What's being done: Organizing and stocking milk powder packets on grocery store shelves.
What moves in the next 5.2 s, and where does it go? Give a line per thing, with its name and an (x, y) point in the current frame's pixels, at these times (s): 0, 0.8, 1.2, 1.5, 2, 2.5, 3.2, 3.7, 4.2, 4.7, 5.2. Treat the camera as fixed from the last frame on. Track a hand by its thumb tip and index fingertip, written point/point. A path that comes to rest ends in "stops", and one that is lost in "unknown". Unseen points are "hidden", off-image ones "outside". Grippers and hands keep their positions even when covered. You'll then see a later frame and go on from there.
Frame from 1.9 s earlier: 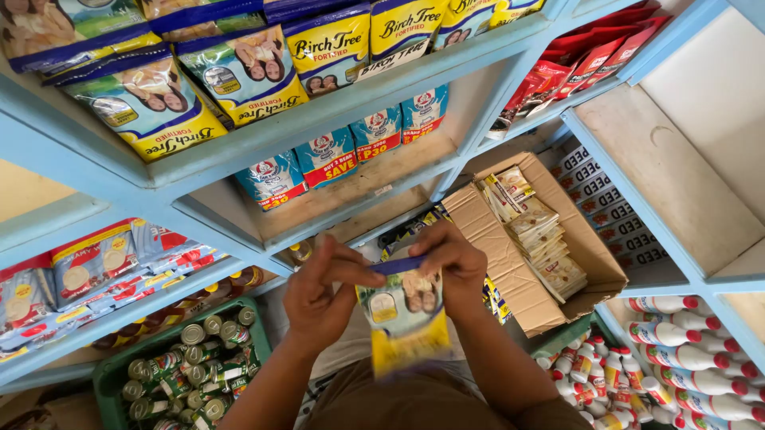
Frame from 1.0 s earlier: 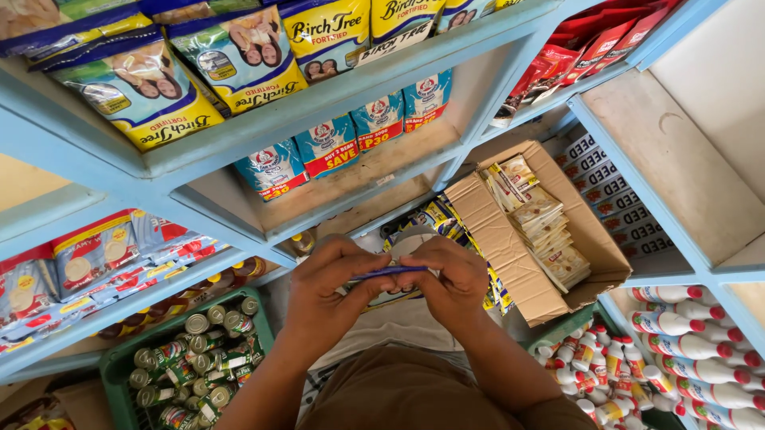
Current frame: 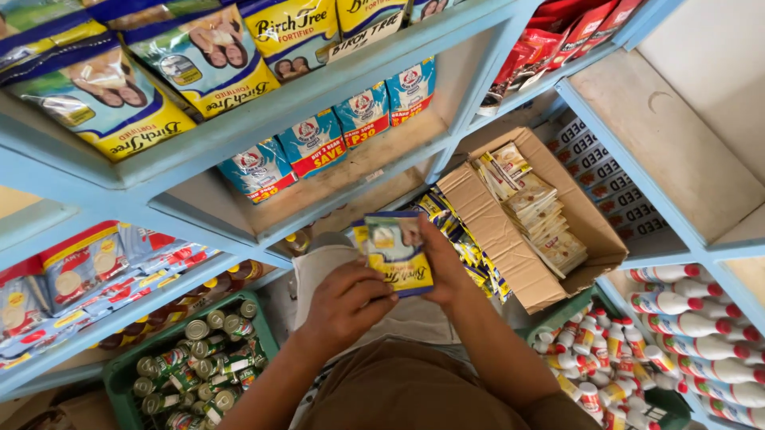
yellow Birch Tree milk powder packet: (396, 253) (386, 260) (382, 315) (381, 289) outside outside outside outside outside outside hidden
left hand: (387, 305)/(392, 301) (384, 268)/(349, 210) (368, 320)/(369, 230) (364, 259)/(344, 203) outside outside outside outside outside outside (423, 242)/(449, 234)
right hand: (421, 215)/(376, 230) (380, 258)/(405, 205) (403, 310)/(394, 282) (407, 301)/(392, 268) outside outside outside outside outside outside (522, 260)/(514, 250)

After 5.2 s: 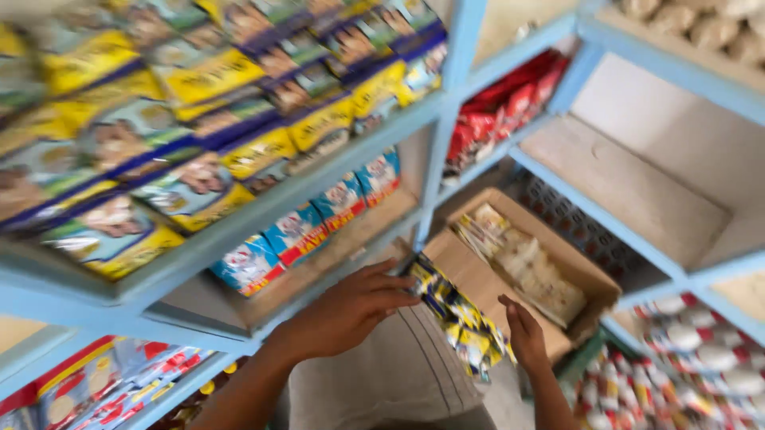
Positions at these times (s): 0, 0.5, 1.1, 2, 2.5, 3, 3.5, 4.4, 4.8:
yellow Birch Tree milk powder packet: hidden hidden hidden (444, 281) (515, 283) (483, 349) outside outside outside
yellow Birch Tree milk powder packet: hidden hidden hidden hidden hidden (403, 411) (392, 426) outside outside
left hand: (391, 317)/(413, 305) (423, 337)/(425, 332) (424, 328)/(425, 322) (426, 325)/(427, 320) (484, 304)/(470, 288) (426, 401)/(411, 389) (409, 405)/(398, 399) outside outside
right hand: (510, 307)/(502, 298) (456, 339)/(453, 339) (418, 305)/(419, 300) (456, 289)/(463, 286) (556, 279)/(572, 277) (435, 407)/(411, 364) (420, 422)/(433, 417) outside outside

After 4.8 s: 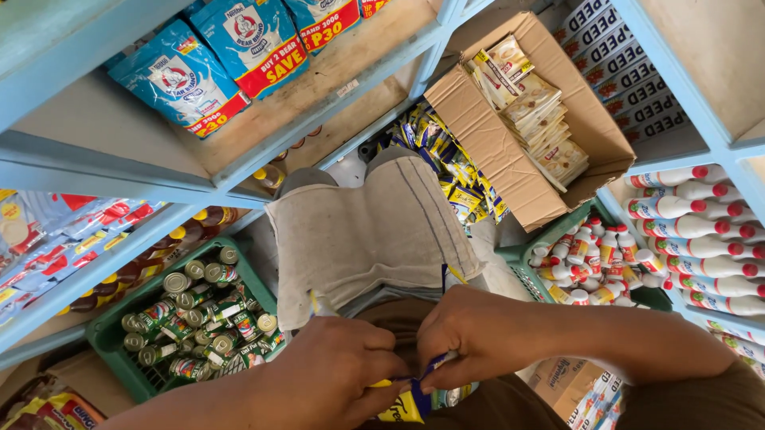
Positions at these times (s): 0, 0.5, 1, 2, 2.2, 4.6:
yellow Birch Tree milk powder packet: (447, 388) (457, 388) (497, 292) (404, 251) (374, 251) (389, 228)
yellow Birch Tree milk powder packet: (392, 404) (402, 394) (336, 343) (338, 325) stops
left hand: (398, 396)/(398, 380) (409, 407)/(406, 388) (353, 349)/(347, 335) (399, 304)/(406, 287) (375, 278)/(371, 261) (345, 203)/(345, 175)
right hand: (434, 394)/(440, 378) (442, 409)/(453, 378) (481, 288)/(479, 287) (423, 181)/(422, 181) (426, 242)/(411, 219) (406, 208)/(377, 208)

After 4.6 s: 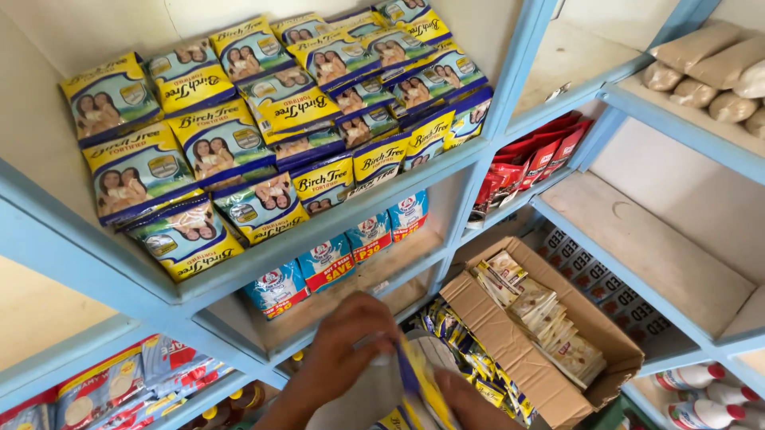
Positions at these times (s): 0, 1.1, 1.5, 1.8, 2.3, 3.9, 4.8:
yellow Birch Tree milk powder packet: (421, 385) outside (340, 12) (338, 18) (341, 25) (351, 26) hidden
yellow Birch Tree milk powder packet: (390, 422) hidden hidden hidden hidden (372, 401) (388, 337)
left hand: (390, 356)/(389, 335) (334, 6)/outside (322, 24)/(310, 12) (319, 11)/(311, 16) (328, 42)/(311, 21) (369, 408)/(364, 384) (380, 337)/(370, 327)
right hand: (434, 371)/(408, 372) (494, 328)/(494, 326) (500, 359)/(510, 345) (471, 235)/(476, 207) (359, 60)/(359, 30) (398, 410)/(391, 370) (409, 339)/(398, 318)

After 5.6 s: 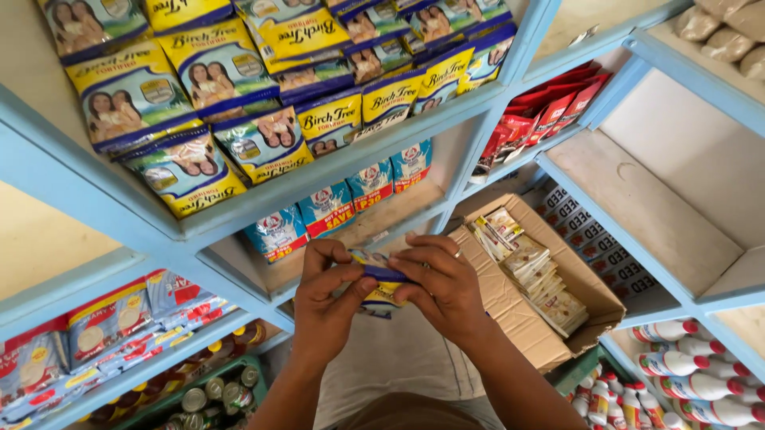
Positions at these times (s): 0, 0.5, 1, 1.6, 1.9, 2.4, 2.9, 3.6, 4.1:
yellow Birch Tree milk powder packet: (379, 282) (383, 280) (371, 306) (383, 281) (389, 290) (396, 309) (389, 315) (390, 320) (383, 320)
left hand: (374, 283)/(367, 275) (358, 287)/(348, 282) (359, 312)/(358, 297) (377, 291)/(368, 268) (378, 294)/(376, 275) (388, 304)/(382, 280) (384, 305)/(379, 294) (381, 310)/(373, 295) (382, 317)/(377, 315)
right hand: (391, 297)/(395, 258) (406, 280)/(415, 250) (392, 307)/(393, 286) (395, 289)/(395, 265) (401, 289)/(402, 273) (410, 286)/(413, 283) (400, 299)/(402, 286) (406, 293)/(409, 288) (394, 304)/(398, 300)

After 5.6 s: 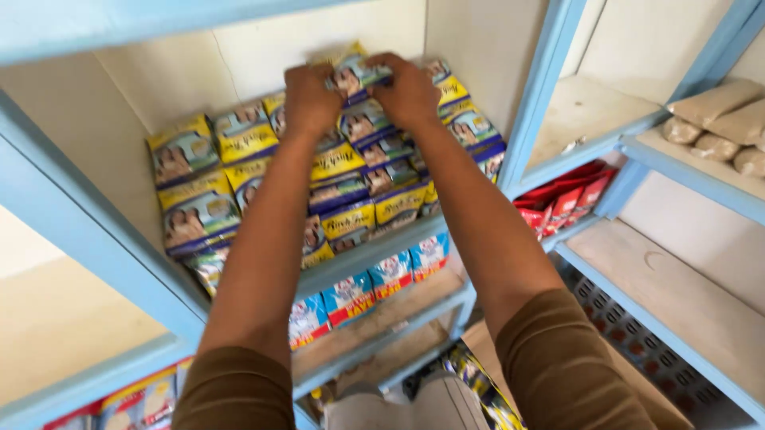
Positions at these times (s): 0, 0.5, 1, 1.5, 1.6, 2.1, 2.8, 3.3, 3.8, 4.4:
off-white striped cloth: (406, 408) (406, 408) (406, 408) outside outside outside outside outside stops
left hand: (341, 93)/(331, 72) (341, 87)/(335, 85) (380, 247)/(397, 226) outside outside outside outside outside stops
right hand: (368, 93)/(371, 62) (359, 84)/(357, 69) (497, 165)/(486, 153) outside outside outside outside outside/(498, 425) outside/(505, 420) (493, 405)/(492, 399)

